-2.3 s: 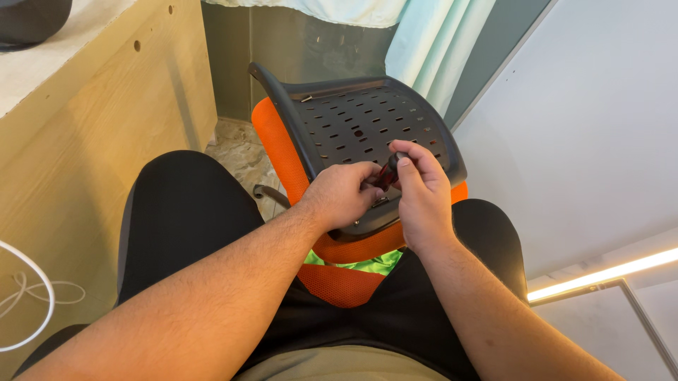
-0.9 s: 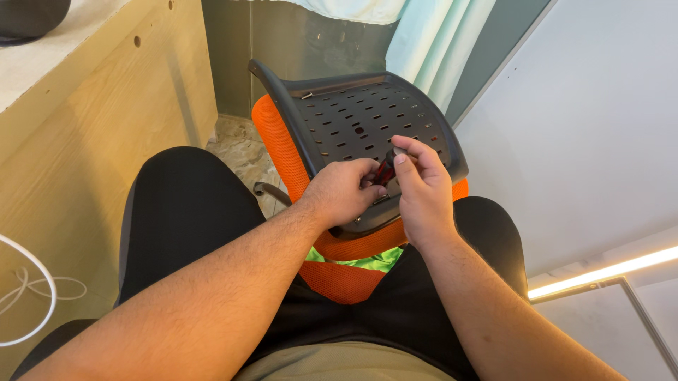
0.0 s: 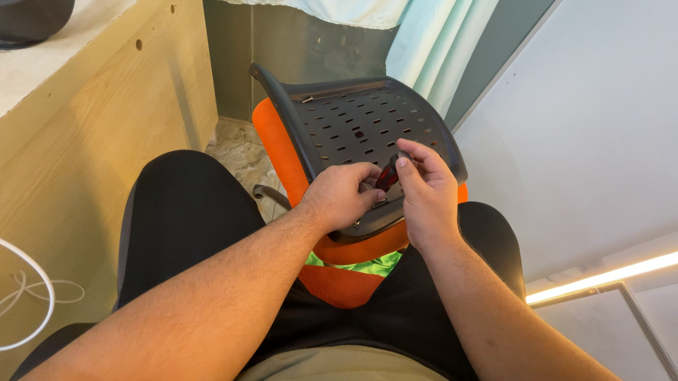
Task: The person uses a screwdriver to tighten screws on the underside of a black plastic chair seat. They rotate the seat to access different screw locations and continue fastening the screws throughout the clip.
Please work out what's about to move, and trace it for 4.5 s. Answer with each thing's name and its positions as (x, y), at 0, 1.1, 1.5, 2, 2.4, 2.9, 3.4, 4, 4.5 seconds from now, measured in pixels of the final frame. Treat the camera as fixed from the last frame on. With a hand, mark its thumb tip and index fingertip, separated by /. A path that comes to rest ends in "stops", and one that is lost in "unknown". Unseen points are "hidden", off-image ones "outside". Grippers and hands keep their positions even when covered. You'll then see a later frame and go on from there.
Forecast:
left hand: (384, 198)/(381, 183) (382, 199)/(382, 181) (388, 198)/(382, 183) (380, 194)/(382, 181) (379, 191)/(374, 185) (384, 195)/(372, 184) (383, 191)/(357, 186) (378, 198)/(376, 180) (382, 197)/(379, 183)
right hand: (402, 160)/(399, 143) (402, 158)/(394, 142) (395, 159)/(391, 144) (399, 161)/(390, 142) (397, 160)/(393, 144) (390, 162)/(388, 144) (388, 162)/(383, 142) (397, 158)/(391, 137) (398, 164)/(396, 142)

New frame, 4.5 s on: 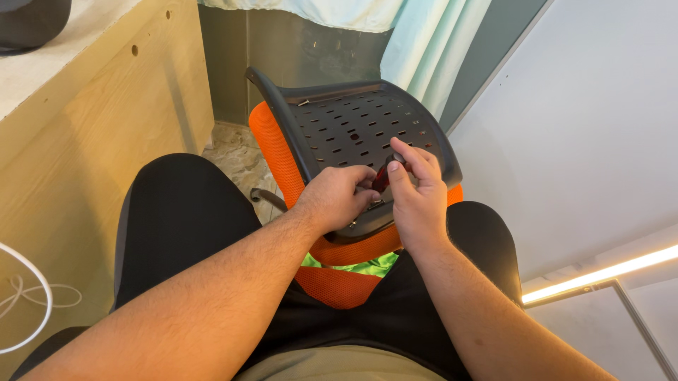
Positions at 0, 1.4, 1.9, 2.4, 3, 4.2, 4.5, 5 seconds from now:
red and black screwdriver: (381, 179) (381, 176) (376, 172) (363, 165) (375, 180) (360, 162) (353, 158) (352, 157)
left hand: (379, 198)/(377, 183) (374, 196)/(374, 180) (374, 194)/(364, 180) (365, 190)/(351, 175) (371, 198)/(360, 184) (367, 183)/(354, 176) (365, 178)/(352, 173) (365, 177)/(352, 174)
right hand: (395, 165)/(392, 143) (404, 161)/(389, 145) (393, 177)/(395, 139) (343, 224)/(345, 214) (349, 219)/(355, 215) (364, 204)/(364, 201) (389, 211)/(388, 196) (374, 209)/(378, 206)

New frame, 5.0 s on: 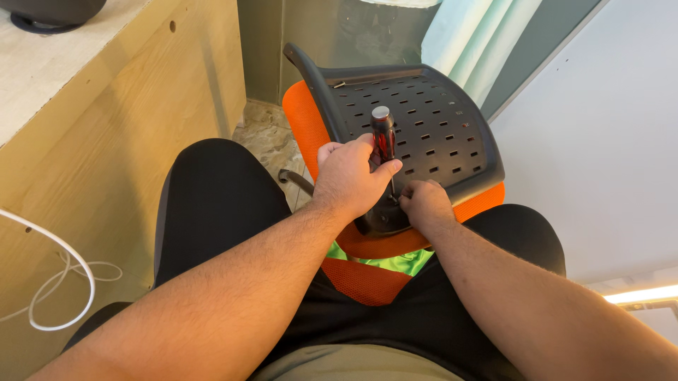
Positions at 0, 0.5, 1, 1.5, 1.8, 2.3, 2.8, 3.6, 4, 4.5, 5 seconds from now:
red and black screwdriver: (386, 144) (385, 145) (383, 144) (383, 143) (378, 139) (361, 121) (347, 117) (371, 132) (369, 133) (369, 134) (377, 138)
left hand: (399, 167)/(385, 163) (398, 168)/(385, 163) (398, 168)/(384, 162) (397, 167)/(384, 163) (394, 161)/(380, 153) (375, 139)/(365, 146) (364, 132)/(358, 130) (385, 152)/(373, 144) (384, 154)/(373, 149) (383, 157)/(370, 150) (387, 160)/(375, 147)
right hand: (402, 201)/(406, 197) (421, 184)/(425, 192) (398, 205)/(397, 198) (406, 199)/(408, 197) (404, 190)/(408, 192) (382, 201)/(379, 200) (383, 211)/(377, 205) (378, 199)/(390, 218) (375, 193)/(390, 220) (377, 203)/(374, 202) (385, 185)/(391, 187)

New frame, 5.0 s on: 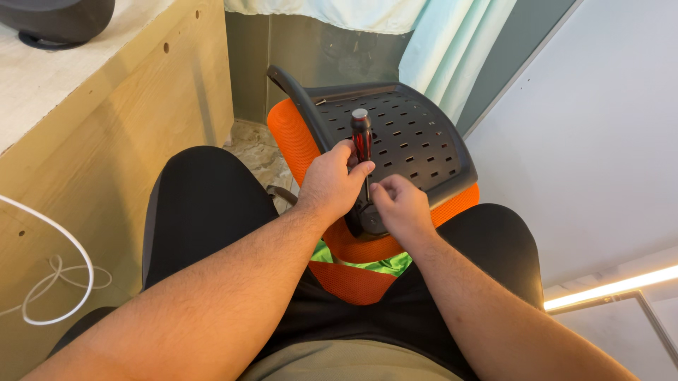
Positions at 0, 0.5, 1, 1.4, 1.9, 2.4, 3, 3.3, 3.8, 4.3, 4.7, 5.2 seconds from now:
red and black screwdriver: (362, 146) (420, 161) (432, 151) (429, 151) (426, 151) (411, 153) (413, 148) (416, 150) stops
left hand: (371, 165)/(360, 154) (379, 216)/(363, 197) (365, 210)/(360, 204) (364, 206)/(361, 199) (364, 201)/(363, 201) (366, 203)/(362, 200) (367, 209)/(370, 201) (367, 210)/(366, 204) (363, 202)/(366, 206) (365, 211)/(367, 206) (363, 208)/(364, 202) (367, 211)/(360, 201)
right hand: (371, 189)/(376, 192) (398, 162)/(405, 152) (425, 144)/(472, 112) (421, 147)/(462, 115) (417, 147)/(460, 109) (432, 140)/(443, 108) (416, 144)/(435, 99) (419, 142)/(440, 100) (422, 143)/(445, 104) (424, 143)/(446, 107) (428, 142)/(450, 107) (433, 140)/(443, 107)

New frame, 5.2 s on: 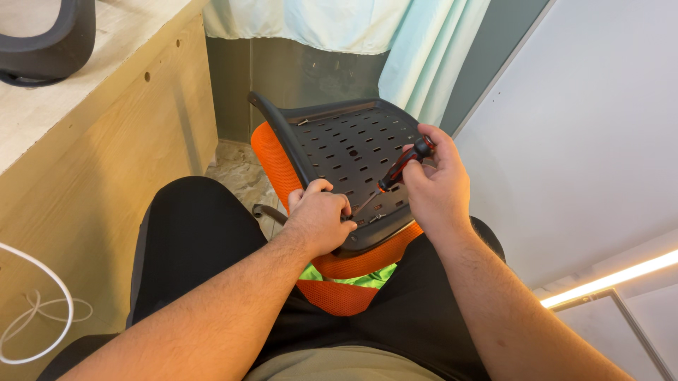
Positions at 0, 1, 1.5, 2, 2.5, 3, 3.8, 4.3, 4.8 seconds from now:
left hand: (353, 229)/(347, 218) (349, 231)/(344, 223) (350, 228)/(347, 223) (352, 232)/(348, 223) (355, 233)/(351, 225) (357, 231)/(355, 225) (357, 234)/(355, 229) (382, 211)/(376, 200) (376, 202)/(376, 201)
right hand: (412, 160)/(420, 128) (409, 156)/(418, 124) (403, 161)/(409, 129) (409, 158)/(414, 122) (400, 156)/(407, 124) (404, 160)/(409, 127) (405, 158)/(405, 122) (413, 146)/(411, 128) (429, 148)/(406, 143)

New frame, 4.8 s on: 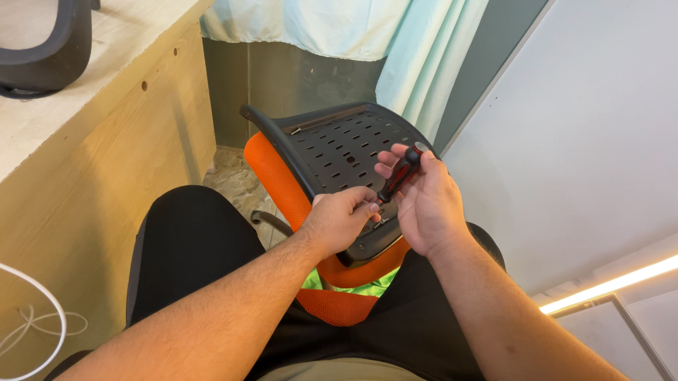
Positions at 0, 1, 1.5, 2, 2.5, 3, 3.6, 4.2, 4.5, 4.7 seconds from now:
left hand: (375, 208)/(375, 207) (374, 218)/(369, 212) (372, 217)/(370, 212) (371, 215)/(369, 214) (369, 218)/(368, 217) (369, 217)/(368, 216) (370, 216)/(369, 215) (375, 212)/(372, 200) (378, 208)/(376, 194) (381, 206)/(376, 185)
right hand: (426, 154)/(404, 149) (402, 165)/(396, 159) (407, 164)/(396, 158) (413, 168)/(394, 157) (410, 166)/(397, 161) (409, 164)/(396, 157) (405, 166)/(395, 159) (402, 165)/(395, 160) (404, 164)/(394, 157) (409, 160)/(393, 156)

